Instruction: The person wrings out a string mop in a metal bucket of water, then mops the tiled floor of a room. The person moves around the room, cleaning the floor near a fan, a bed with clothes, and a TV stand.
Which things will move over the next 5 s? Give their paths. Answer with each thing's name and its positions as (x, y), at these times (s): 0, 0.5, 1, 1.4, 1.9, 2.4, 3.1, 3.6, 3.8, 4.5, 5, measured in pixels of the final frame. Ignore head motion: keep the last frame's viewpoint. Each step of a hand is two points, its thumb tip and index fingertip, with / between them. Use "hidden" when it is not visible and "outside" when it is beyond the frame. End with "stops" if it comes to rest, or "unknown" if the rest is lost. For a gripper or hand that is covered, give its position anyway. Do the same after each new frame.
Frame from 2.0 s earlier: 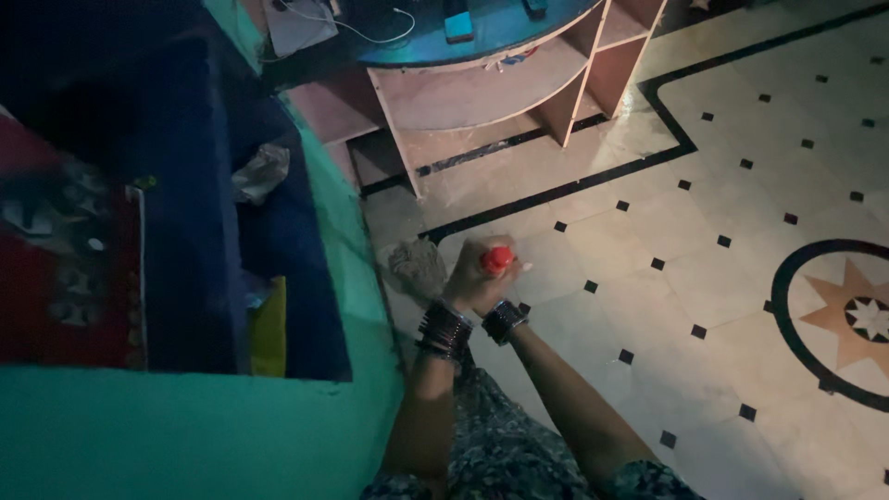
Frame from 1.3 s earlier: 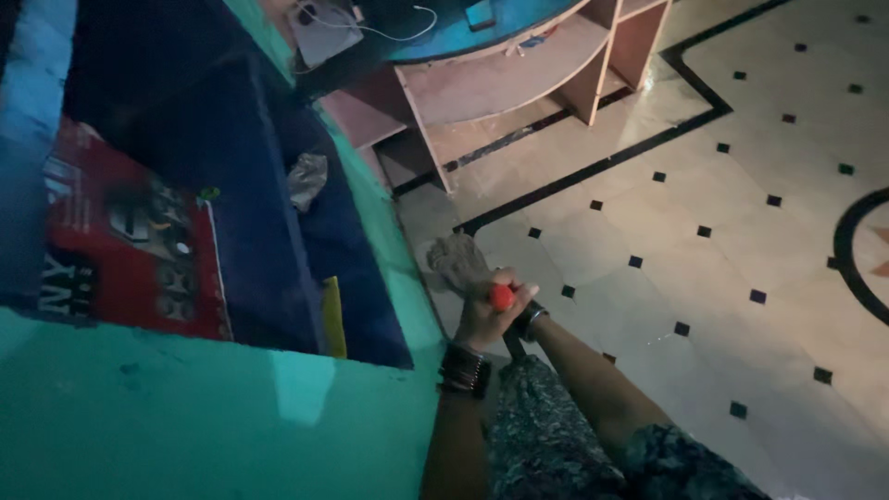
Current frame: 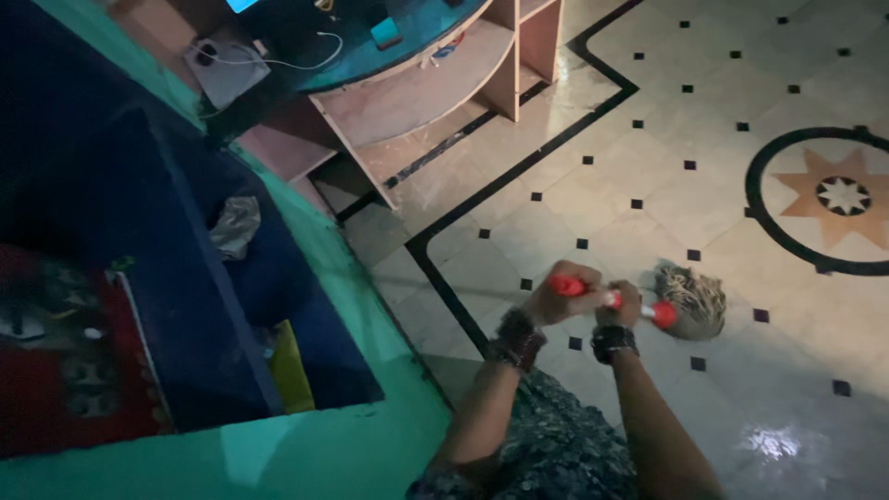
string mop with red and white handle: (632, 306) (475, 265) (435, 326) (464, 272) (594, 161) (685, 179) (513, 227) (506, 255) (537, 212) (725, 212) (646, 234)
left hand: (605, 296)/(586, 299) (505, 301)/(493, 296) (526, 326)/(515, 329) (551, 244)/(530, 253) (653, 185)/(641, 180) (670, 193)/(660, 196) (575, 228)/(565, 233) (597, 174)/(579, 183) (633, 142)/(609, 155) (712, 215)/(702, 213) (654, 254)/(646, 257)
right hand: (600, 286)/(608, 283) (467, 289)/(469, 281) (452, 336)/(450, 326) (482, 286)/(479, 276) (572, 194)/(575, 184) (646, 198)/(648, 186) (503, 251)/(502, 238) (500, 248)/(498, 236) (533, 219)/(531, 208) (684, 230)/(686, 218) (593, 254)/(593, 244)

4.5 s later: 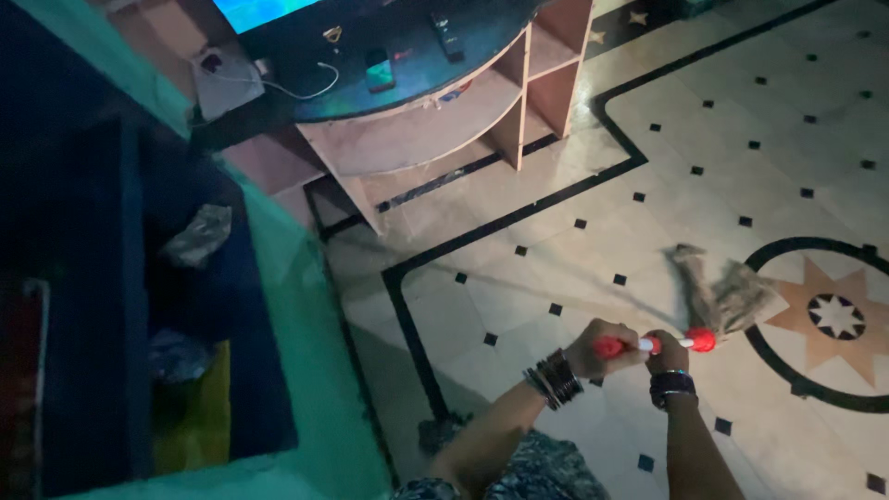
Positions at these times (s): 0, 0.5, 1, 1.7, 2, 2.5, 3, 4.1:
string mop with red and white handle: (670, 343) (571, 358) outside (673, 410) (809, 421) (769, 422) (548, 445) (782, 403)
left hand: (640, 355)/(633, 350) (545, 405)/(540, 403) outside (815, 483)/(785, 469) (830, 442)/(811, 444) (770, 448)/(740, 452) (683, 479)/(668, 485) outside/(879, 469)
right hand: (637, 342)/(640, 330) (531, 352)/(533, 341) (548, 486)/outside (677, 380)/(655, 363) (728, 394)/(742, 375) (688, 393)/(695, 380) (534, 432)/(532, 424) (725, 391)/(738, 373)

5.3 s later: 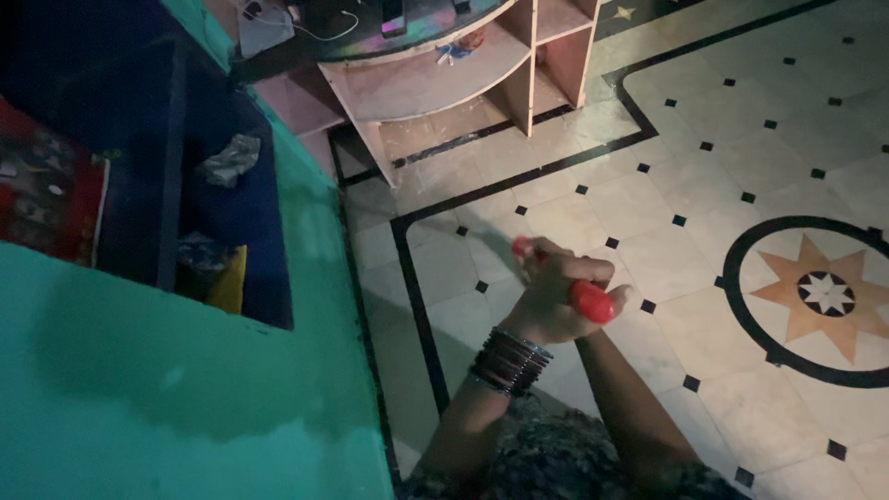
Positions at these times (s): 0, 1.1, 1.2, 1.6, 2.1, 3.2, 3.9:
string mop with red and white handle: (543, 265) (553, 292) (560, 292) (631, 266) (759, 335) (447, 287) (498, 277)
left hand: (628, 294)/(602, 300) (653, 316)/(626, 306) (663, 311)/(637, 303) (720, 341)/(704, 320) (757, 342)/(734, 333) (499, 311)/(489, 319) (579, 280)/(559, 282)
right hand: (538, 288)/(542, 272) (570, 302)/(563, 294) (575, 301)/(568, 293) (630, 288)/(628, 281) (722, 313)/(732, 312) (460, 310)/(459, 302) (515, 286)/(514, 277)

